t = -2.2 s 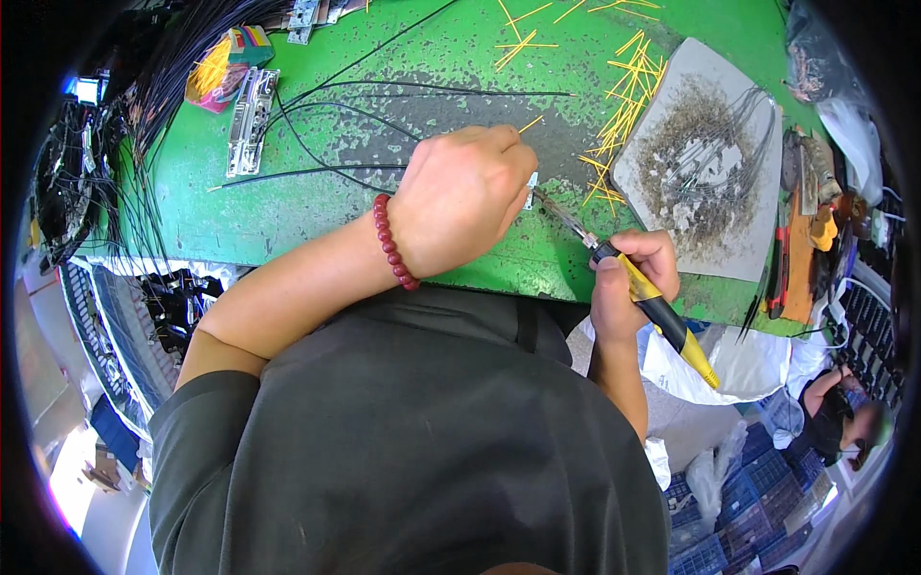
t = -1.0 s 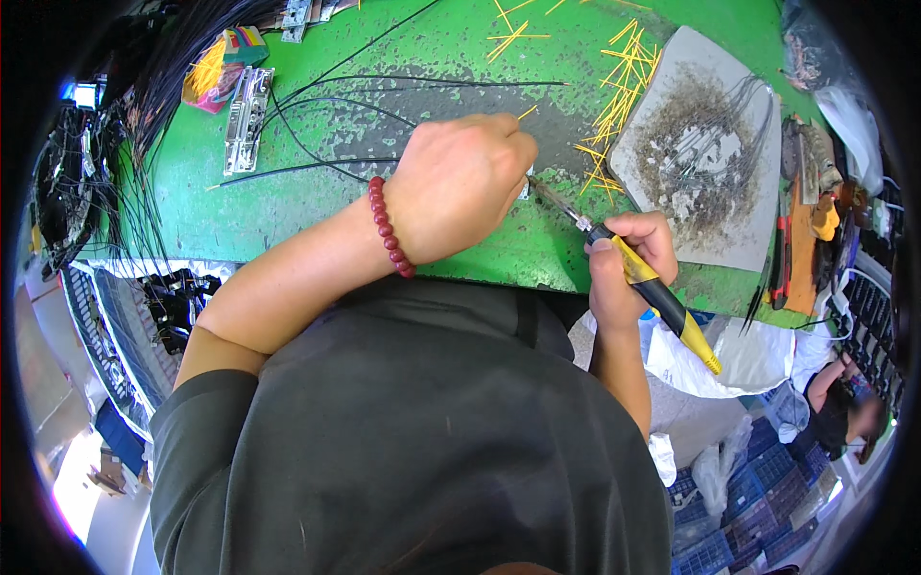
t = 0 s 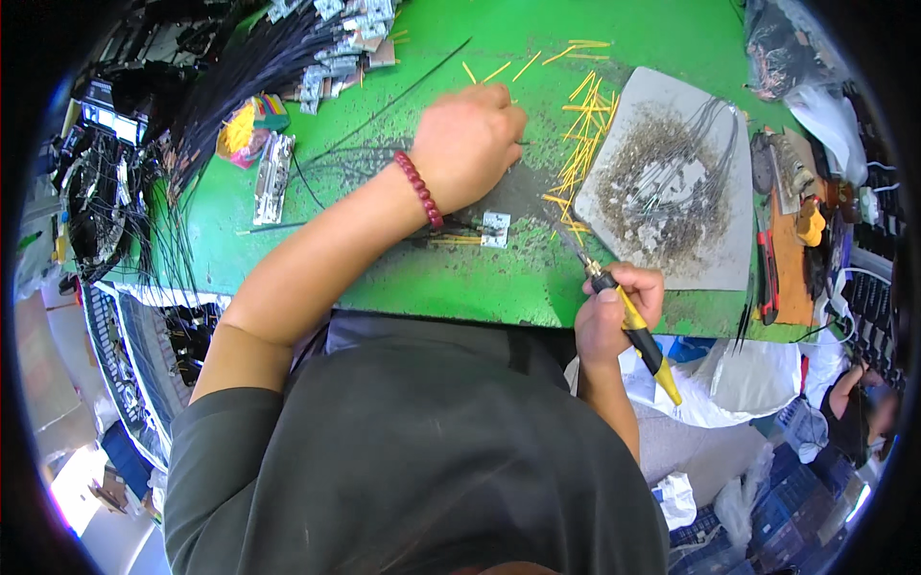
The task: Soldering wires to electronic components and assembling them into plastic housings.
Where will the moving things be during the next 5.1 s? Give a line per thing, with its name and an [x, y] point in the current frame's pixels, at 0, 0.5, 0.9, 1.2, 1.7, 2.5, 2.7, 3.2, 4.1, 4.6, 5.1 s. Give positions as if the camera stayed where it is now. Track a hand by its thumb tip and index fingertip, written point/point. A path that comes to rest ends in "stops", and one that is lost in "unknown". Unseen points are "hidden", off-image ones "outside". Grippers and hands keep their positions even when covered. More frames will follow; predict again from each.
yellow and black soldering iron: [627, 313] [634, 312] [635, 315] [614, 295] [585, 267] [585, 290] [585, 290] [596, 291] [520, 266] [703, 310] [689, 321]
black wire with bare tip: [391, 103] [391, 103] [458, 32] [431, 81] [377, 207] [373, 219] [373, 218] [371, 221] [366, 221] [368, 236] [368, 236]
left hand: [514, 146]/[506, 138] [456, 46]/[436, 34] [436, 54]/[428, 51] [480, 145]/[474, 138] [479, 244]/[479, 236] [490, 253]/[481, 249] [486, 255]/[482, 251] [486, 255]/[483, 250] [475, 261]/[471, 254] [479, 239]/[474, 239] [478, 239]/[475, 238]
right hand: [607, 290]/[622, 275] [618, 290]/[628, 277] [612, 287]/[624, 271] [589, 263]/[597, 237] [523, 242]/[564, 203] [533, 257]/[575, 229] [536, 258]/[574, 230] [544, 259]/[578, 232] [507, 247]/[491, 224] [699, 300]/[691, 239] [671, 289]/[685, 280]

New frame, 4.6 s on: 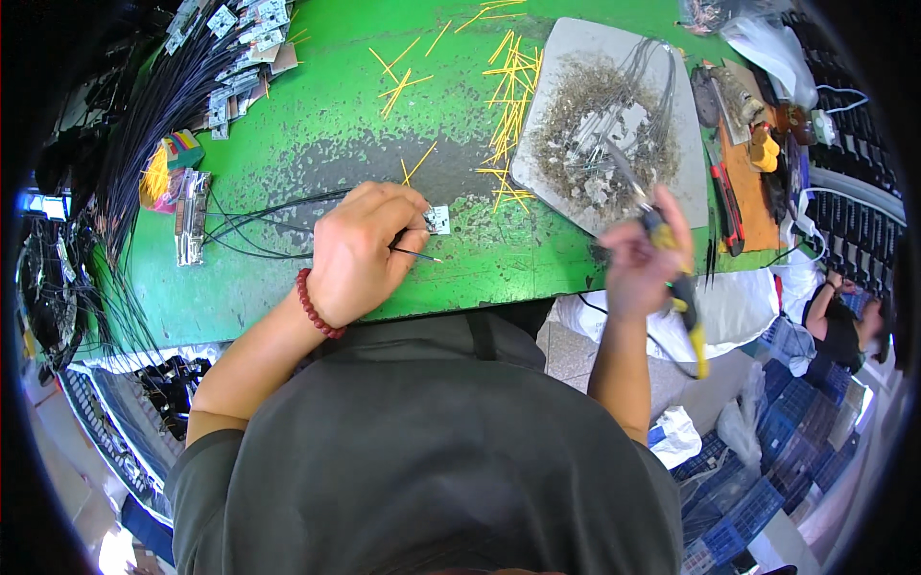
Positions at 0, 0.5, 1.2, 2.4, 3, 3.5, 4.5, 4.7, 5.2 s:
yellow and black soldering iron: [666, 254] [653, 265] [571, 288] [561, 295] [558, 292] [555, 287] [513, 241] [521, 243] [526, 243]
left hand: [414, 229]/[409, 229] [414, 229]/[409, 228] [417, 231]/[413, 231] [418, 230]/[413, 232] [417, 227]/[414, 223] stops
right hand: [660, 245]/[640, 183] [627, 236]/[640, 224] [531, 281]/[548, 259] [518, 286]/[537, 264] [519, 282]/[535, 261] [514, 275]/[528, 257] [463, 223]/[472, 186] [468, 222]/[484, 187] [477, 220]/[487, 189]

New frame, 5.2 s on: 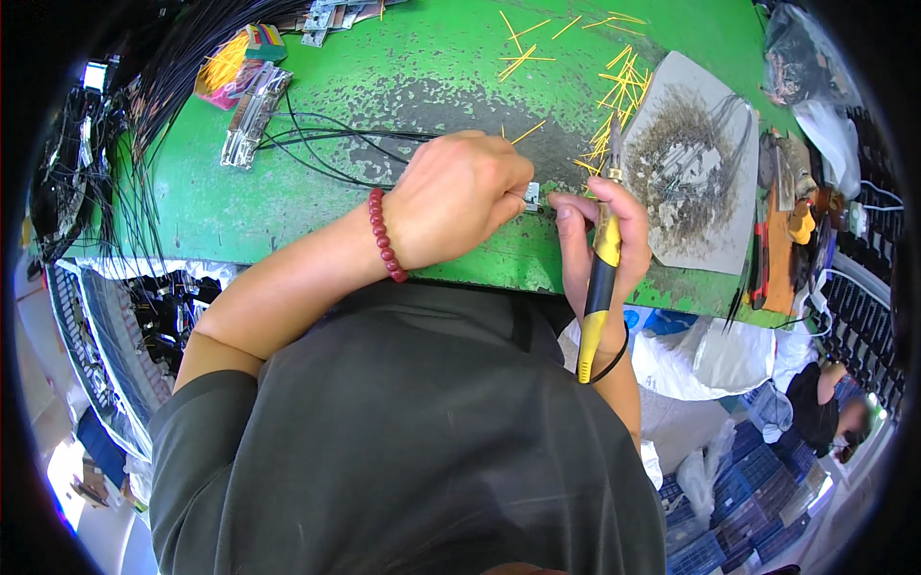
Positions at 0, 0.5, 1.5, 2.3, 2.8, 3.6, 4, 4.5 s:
yellow and black soldering iron: [606, 244] [586, 239] [691, 301] [625, 297] [619, 293] [626, 294] [624, 287] [622, 284]
black wire with bare tip: [364, 184] [366, 185] [389, 183] [381, 187] [380, 186] [381, 186] [376, 183] [366, 184]
right hand: [562, 209]/[586, 183] [538, 213]/[557, 181] [679, 263]/[691, 260] [592, 272]/[607, 261] [583, 269]/[600, 256] [592, 273]/[609, 262] [590, 263]/[605, 253] [587, 260]/[600, 249]

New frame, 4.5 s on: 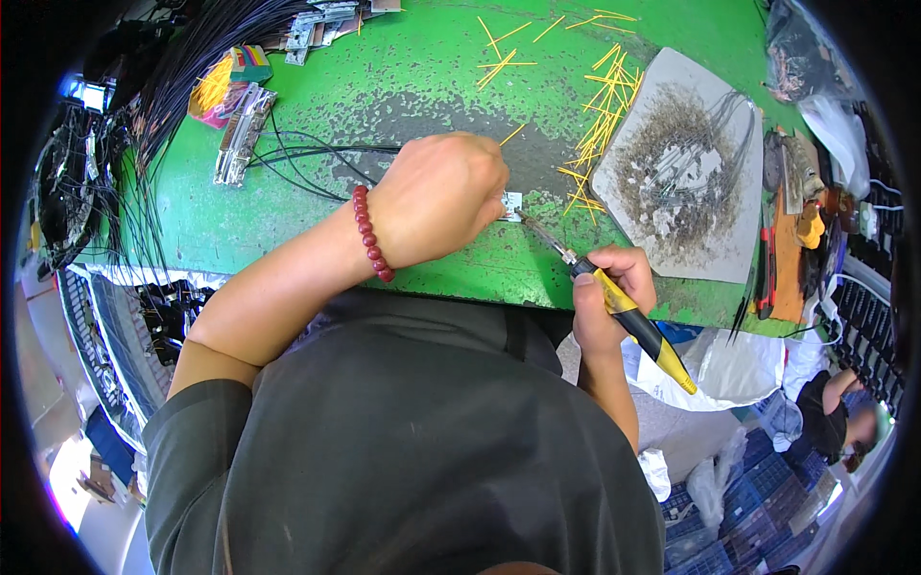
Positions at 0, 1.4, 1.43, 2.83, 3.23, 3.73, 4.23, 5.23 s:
yellow and black soldering iron: [614, 296] [621, 286] [620, 282] [703, 266] [578, 40] [585, 40] [592, 58] [599, 263]
black wire with bare tip: [343, 200] [333, 192] [324, 183] [361, 207] [361, 207] hidden hidden hidden
black plastic toy car body: hidden hidden hidden [469, 35] [455, 29] [449, 33] [461, 42] [469, 76]
left hand: [489, 200]/[480, 195] [486, 203]/[479, 196] [489, 191]/[482, 182] outside outside [448, 160]/[427, 47] [432, 126]/[440, 119] [503, 200]/[499, 194]
right hand: [577, 272]/[593, 260] [589, 259]/[613, 242] [588, 258]/[612, 239] [681, 176]/[708, 166] [521, 2]/outside [532, 4]/outside [548, 21]/outside [559, 218]/[582, 198]

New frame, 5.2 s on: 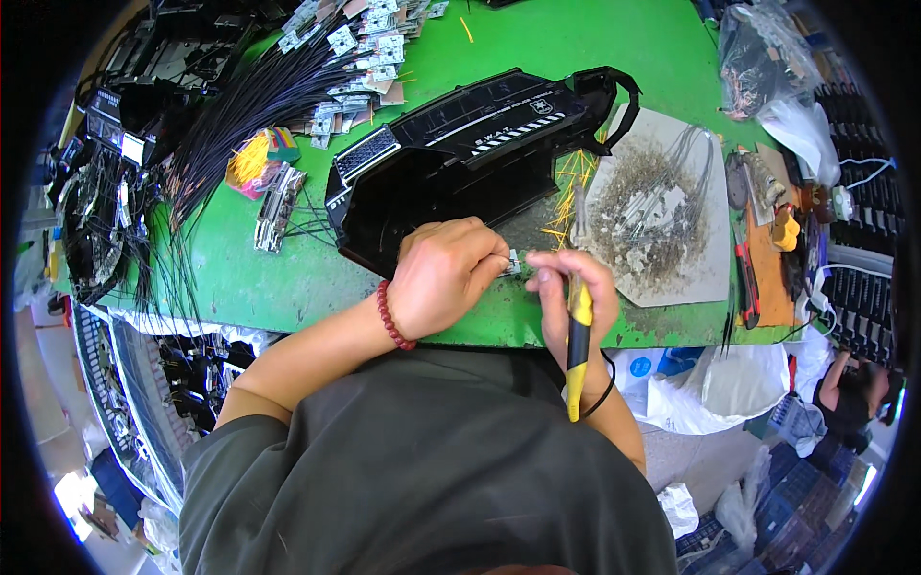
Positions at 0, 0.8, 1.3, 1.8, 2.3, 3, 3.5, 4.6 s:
yellow and black soldering iron: [580, 302] [570, 309] [576, 304] [569, 319] [586, 309] [576, 299] [569, 287] [552, 293]
left hand: [498, 260]/[494, 257] [497, 257]/[492, 256] [495, 260]/[491, 260] [494, 259]/[490, 257] [497, 261]/[490, 259] [494, 272]/[490, 265] [497, 281]/[493, 270] [495, 258]/[488, 258]
right hand: [544, 270]/[559, 251] [535, 277]/[548, 261] [533, 280]/[553, 250] [530, 290]/[547, 270] [536, 285]/[558, 259] [534, 271]/[555, 244] [525, 269]/[542, 239] [530, 275]/[540, 241]

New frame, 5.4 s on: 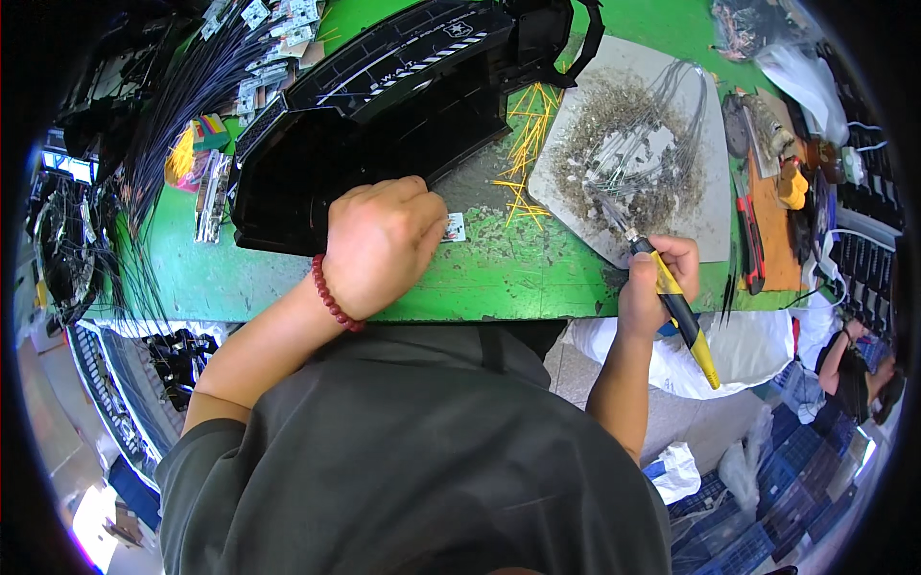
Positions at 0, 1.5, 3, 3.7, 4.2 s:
yellow and black soldering iron: [666, 285] [567, 295] [573, 297] [564, 310] [555, 309]
right hand: [639, 253]/[655, 243] [524, 275]/[543, 262] [530, 278]/[552, 262] [524, 291]/[547, 275] [514, 289]/[537, 273]

